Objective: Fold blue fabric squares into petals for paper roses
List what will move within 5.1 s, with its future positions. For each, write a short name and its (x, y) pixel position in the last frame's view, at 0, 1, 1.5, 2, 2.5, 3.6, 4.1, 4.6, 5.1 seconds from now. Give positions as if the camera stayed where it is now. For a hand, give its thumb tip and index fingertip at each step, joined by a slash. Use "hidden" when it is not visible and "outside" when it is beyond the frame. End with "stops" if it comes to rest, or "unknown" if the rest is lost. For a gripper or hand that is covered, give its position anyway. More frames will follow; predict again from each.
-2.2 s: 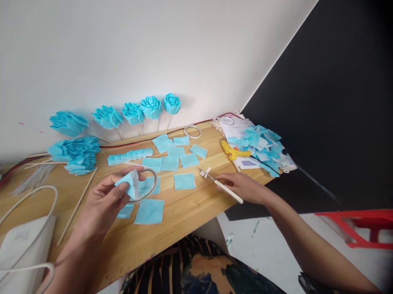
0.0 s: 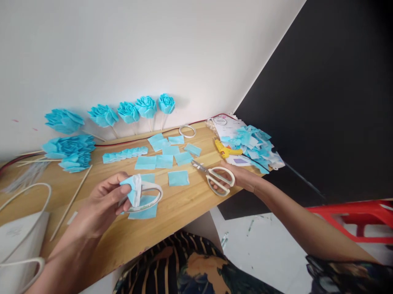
white-handled scissors: (212, 176) (204, 185) (208, 185) (195, 211) (198, 228) (207, 155) (211, 172) stops
roll of white double-sided tape: (146, 197) (196, 243) (190, 234) (182, 231) (192, 244) (159, 195) (157, 186) (160, 185) (162, 181)
folded blue fabric petal: (133, 189) (193, 215) (193, 214) (193, 232) (185, 255) (161, 185) (146, 172) (148, 183) (161, 201)
left hand: (129, 186)/(128, 194) (194, 208)/(190, 213) (195, 208)/(187, 216) (191, 228)/(185, 235) (182, 252)/(185, 251) (162, 183)/(158, 189) (146, 169)/(151, 176) (144, 178)/(147, 184) (161, 199)/(156, 205)
right hand: (216, 163)/(209, 175) (211, 175)/(207, 181) (218, 181)/(207, 178) (217, 193)/(202, 196) (184, 188)/(182, 202) (224, 138)/(211, 142) (203, 154)/(200, 150) (157, 153)/(150, 158) (157, 162)/(149, 167)

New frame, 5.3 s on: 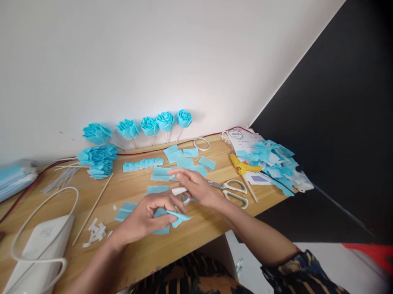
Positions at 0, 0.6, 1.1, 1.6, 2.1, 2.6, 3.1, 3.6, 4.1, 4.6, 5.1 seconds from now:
roll of white double-sided tape: (180, 191) (201, 138) (201, 142) stops
folded blue fabric petal: (178, 217) (163, 183) (162, 183) (153, 172) (147, 178) (149, 176) (150, 175) (151, 176) stops
left hand: (177, 215)/(173, 220) (163, 181)/(160, 190) (162, 180)/(160, 189) (151, 171)/(151, 178) (145, 176)/(146, 182) (149, 177)/(149, 183) (150, 178)/(151, 184) (153, 179)/(152, 185) (156, 180)/(154, 186) (156, 180)/(152, 188) (154, 180)/(151, 188)
right hand: (179, 169)/(171, 170) (204, 138)/(203, 128) (204, 141)/(202, 132) (181, 165)/(170, 161) (161, 204)/(153, 193) (161, 204)/(148, 192) (164, 195)/(151, 185) (164, 193)/(152, 185) (169, 183)/(154, 179) (165, 190)/(152, 178) (166, 184)/(153, 176)

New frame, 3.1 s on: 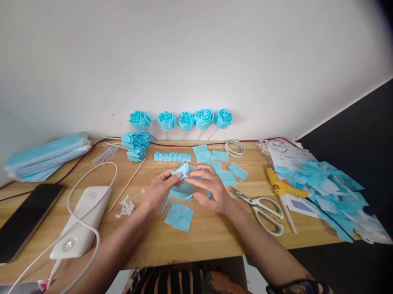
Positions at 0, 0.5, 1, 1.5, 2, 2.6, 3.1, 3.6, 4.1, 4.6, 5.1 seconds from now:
folded blue fabric petal: (183, 171) (183, 172) (183, 173) (182, 175) (182, 174) (182, 176) (183, 177) (184, 179) (184, 179) (182, 176) (181, 175)
right hand: (194, 195)/(184, 182) (195, 193)/(185, 182) (202, 184)/(187, 176) (197, 190)/(186, 175) (199, 184)/(186, 173) (197, 191)/(187, 177) (198, 194)/(193, 166) (194, 197)/(191, 167) (201, 179)/(195, 161) (195, 182)/(189, 185) (193, 189)/(183, 184)

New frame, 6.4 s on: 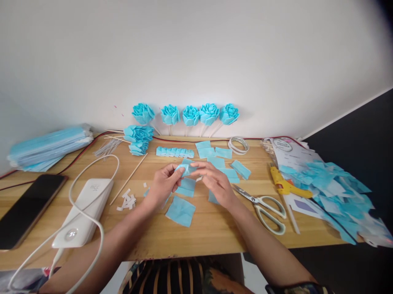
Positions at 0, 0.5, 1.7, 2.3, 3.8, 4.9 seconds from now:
folded blue fabric petal: (183, 169) (184, 170) (184, 171) (187, 176) (185, 172) (195, 173)
left hand: (186, 167)/(181, 176) (186, 169)/(181, 178) (187, 172)/(182, 178) (191, 177)/(183, 182) (191, 175)/(186, 181) (196, 179)/(190, 183)
right hand: (202, 177)/(190, 175) (202, 175)/(188, 176) (205, 171)/(193, 173) (201, 176)/(193, 175) (194, 184)/(188, 177) (197, 177)/(194, 159)

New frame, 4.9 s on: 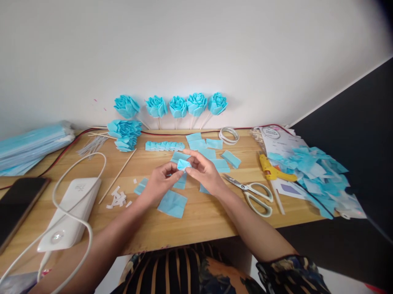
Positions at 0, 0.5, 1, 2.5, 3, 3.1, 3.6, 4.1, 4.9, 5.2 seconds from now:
left hand: (185, 171)/(180, 175) (181, 168)/(177, 172) (182, 169)/(177, 175) (180, 169)/(177, 174) (180, 169)/(176, 177) (181, 169)/(177, 179) (182, 171)/(179, 175) (178, 165)/(179, 167) (181, 168)/(172, 176) (181, 168)/(172, 176)
right hand: (186, 169)/(182, 151) (190, 166)/(183, 150) (185, 171)/(180, 152) (241, 184)/(236, 183) (242, 182)/(237, 185) (246, 181)/(241, 183) (207, 156)/(198, 148) (183, 159)/(183, 143) (188, 161)/(184, 163) (187, 164)/(182, 165)

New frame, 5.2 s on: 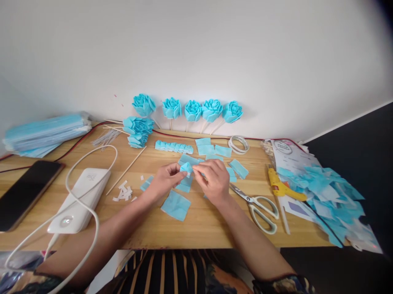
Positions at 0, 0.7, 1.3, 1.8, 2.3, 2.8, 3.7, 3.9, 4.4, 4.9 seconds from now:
left hand: (190, 172)/(180, 178) (188, 172)/(181, 177) (189, 172)/(182, 178) (189, 171)/(183, 176) (189, 168)/(185, 165) (189, 171)/(185, 174) (192, 175)/(186, 180) (192, 175)/(187, 180) (189, 169)/(183, 175) (187, 166)/(182, 172)
right hand: (197, 168)/(192, 169) (194, 170)/(188, 170) (193, 172)/(187, 171) (196, 167)/(191, 154) (193, 171)/(190, 154) (195, 167)/(191, 153) (196, 163)/(193, 153) (195, 165)/(193, 153) (205, 157)/(199, 152) (193, 168)/(198, 173)

